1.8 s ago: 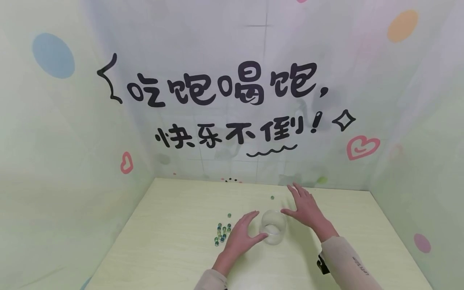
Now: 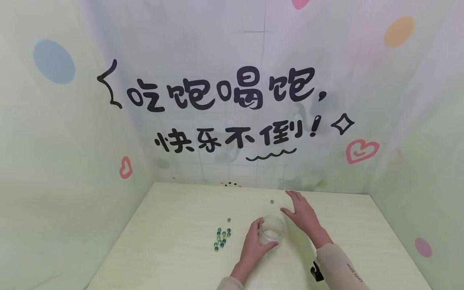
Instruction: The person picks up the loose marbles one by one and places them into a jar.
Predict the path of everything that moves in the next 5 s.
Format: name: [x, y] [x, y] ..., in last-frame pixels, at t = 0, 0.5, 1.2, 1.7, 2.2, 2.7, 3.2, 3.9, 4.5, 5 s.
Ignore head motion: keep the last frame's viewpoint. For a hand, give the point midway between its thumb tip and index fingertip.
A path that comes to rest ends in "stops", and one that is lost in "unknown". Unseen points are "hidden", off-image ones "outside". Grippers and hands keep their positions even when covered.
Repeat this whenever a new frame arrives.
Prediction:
right hand: [278, 200] [278, 200] [276, 201] [277, 200] [275, 200] [271, 201] [269, 199] stops

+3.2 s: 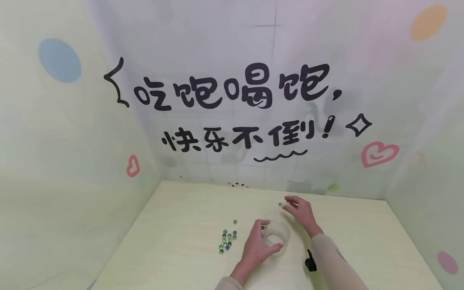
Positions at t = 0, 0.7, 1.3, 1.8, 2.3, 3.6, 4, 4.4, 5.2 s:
green glass marble: [280, 204] [280, 204] [280, 204] [280, 204] [280, 204] [287, 205] [287, 206] [285, 209] [281, 220]
right hand: [277, 202] [276, 201] [275, 201] [274, 203] [273, 204] [280, 204] [279, 205] [277, 209] [275, 220]

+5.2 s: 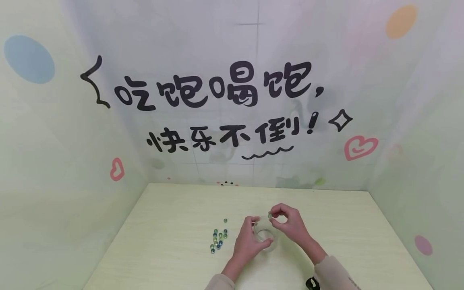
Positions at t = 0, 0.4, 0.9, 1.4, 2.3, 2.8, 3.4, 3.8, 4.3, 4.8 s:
right hand: [264, 216] [262, 220] [263, 222] [262, 221] [264, 220] [266, 220] [268, 222] [269, 224] stops

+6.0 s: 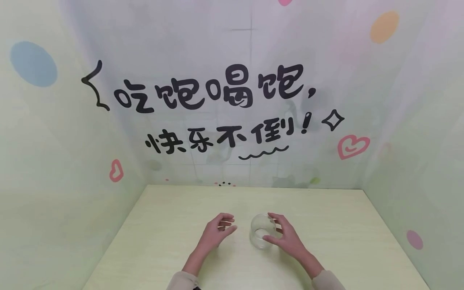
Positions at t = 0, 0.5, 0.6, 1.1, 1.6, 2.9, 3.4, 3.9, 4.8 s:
left hand: [228, 221] [208, 220] [205, 221] [204, 239] [205, 230] [219, 217] stops

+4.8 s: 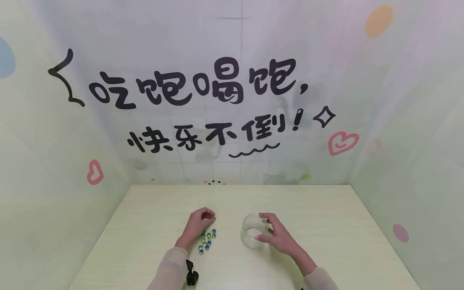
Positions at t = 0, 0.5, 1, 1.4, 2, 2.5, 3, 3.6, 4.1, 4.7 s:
green glass marble: [215, 218] [216, 214] [217, 212] [219, 212] [222, 214] [224, 217] [225, 217] [232, 220] [237, 222] [241, 223]
left hand: [208, 217] [210, 213] [211, 211] [212, 210] [216, 212] [218, 215] [218, 216] [227, 218] [232, 220] [236, 220]

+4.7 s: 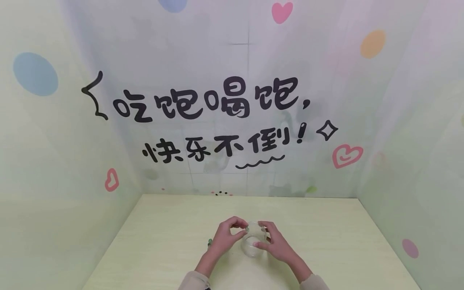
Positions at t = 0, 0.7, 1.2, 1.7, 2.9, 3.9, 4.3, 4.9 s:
left hand: [241, 227] [239, 224] [226, 224] [216, 226] [203, 237] [199, 250] stops

